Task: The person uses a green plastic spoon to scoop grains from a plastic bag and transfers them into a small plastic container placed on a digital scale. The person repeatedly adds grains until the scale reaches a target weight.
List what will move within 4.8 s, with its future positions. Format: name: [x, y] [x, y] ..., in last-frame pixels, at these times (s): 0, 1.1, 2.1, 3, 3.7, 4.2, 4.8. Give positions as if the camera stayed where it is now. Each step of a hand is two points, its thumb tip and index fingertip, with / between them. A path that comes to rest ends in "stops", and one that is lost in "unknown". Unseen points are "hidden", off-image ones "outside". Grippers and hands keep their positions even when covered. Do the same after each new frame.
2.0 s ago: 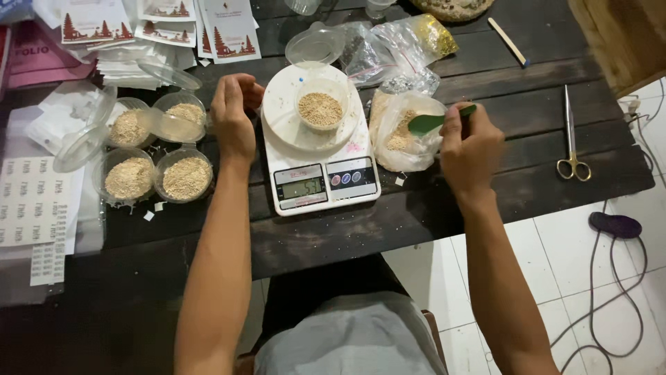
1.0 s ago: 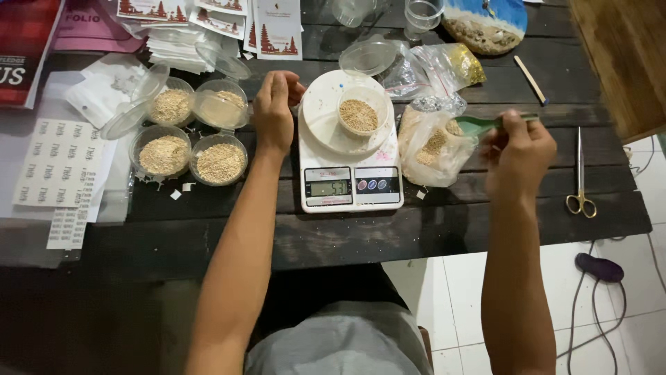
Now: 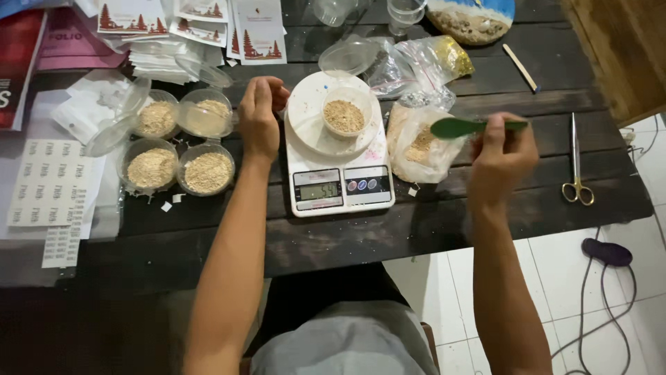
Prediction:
green plastic spoon: [477, 126] [456, 132] [460, 127] [474, 119] [450, 108] [447, 138] [473, 127]
right hand: [498, 116]/[485, 120] [473, 122]/[467, 126] [472, 117]/[469, 122] [488, 109]/[480, 115] [464, 97]/[459, 101] [456, 129]/[452, 133] [485, 119]/[481, 125]

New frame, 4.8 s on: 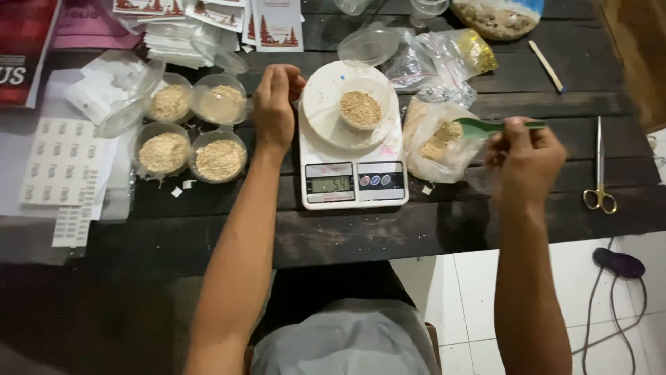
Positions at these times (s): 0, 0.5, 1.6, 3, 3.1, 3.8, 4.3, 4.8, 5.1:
green plastic spoon: [495, 127] [445, 71] [489, 131] [433, 78] [429, 76] [484, 135] [469, 135] [497, 129] [486, 96]
right hand: [509, 119]/[505, 125] [460, 62]/[456, 63] [505, 122]/[500, 124] [449, 74]/[442, 72] [441, 76]/[437, 72] [500, 126]/[494, 130] [481, 126]/[473, 132] [512, 121]/[506, 127] [503, 86]/[494, 89]

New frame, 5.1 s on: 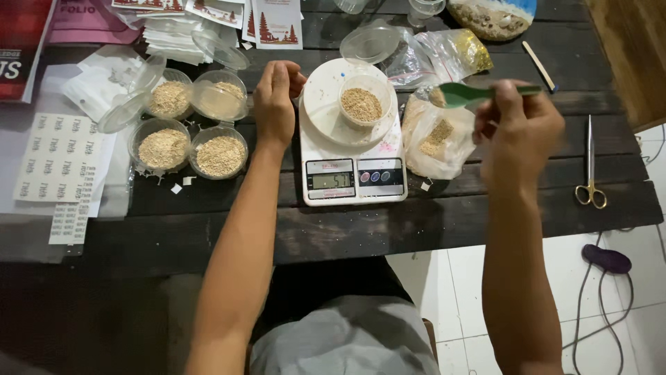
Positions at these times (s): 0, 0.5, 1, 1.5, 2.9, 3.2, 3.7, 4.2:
green plastic spoon: [484, 94] [445, 67] [495, 112] [459, 139] [433, 78] [456, 84] [487, 135] [468, 136]
right hand: [500, 84]/[491, 87] [458, 65]/[453, 61] [514, 103]/[506, 106] [469, 129]/[462, 134] [444, 78]/[436, 72] [472, 81]/[465, 76] [501, 126]/[493, 132] [478, 126]/[469, 132]

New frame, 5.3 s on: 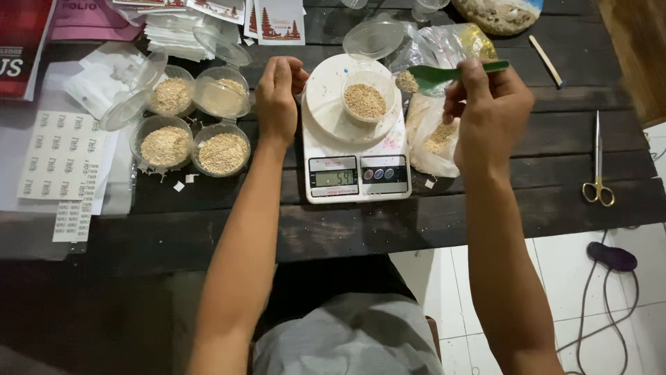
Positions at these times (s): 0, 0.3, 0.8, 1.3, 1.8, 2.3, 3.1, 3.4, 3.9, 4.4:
green plastic spoon: [453, 75] [433, 62] [477, 96] [479, 133] [481, 133] [493, 104] [482, 108] [484, 130] [475, 133] [504, 119]
right hand: [467, 59]/[459, 77] [448, 61]/[440, 55] [495, 88]/[487, 89] [494, 127]/[486, 129] [496, 124]/[488, 129] [506, 94]/[502, 104] [503, 99]/[492, 101] [501, 120]/[493, 125] [488, 124]/[477, 129] [523, 110]/[512, 117]

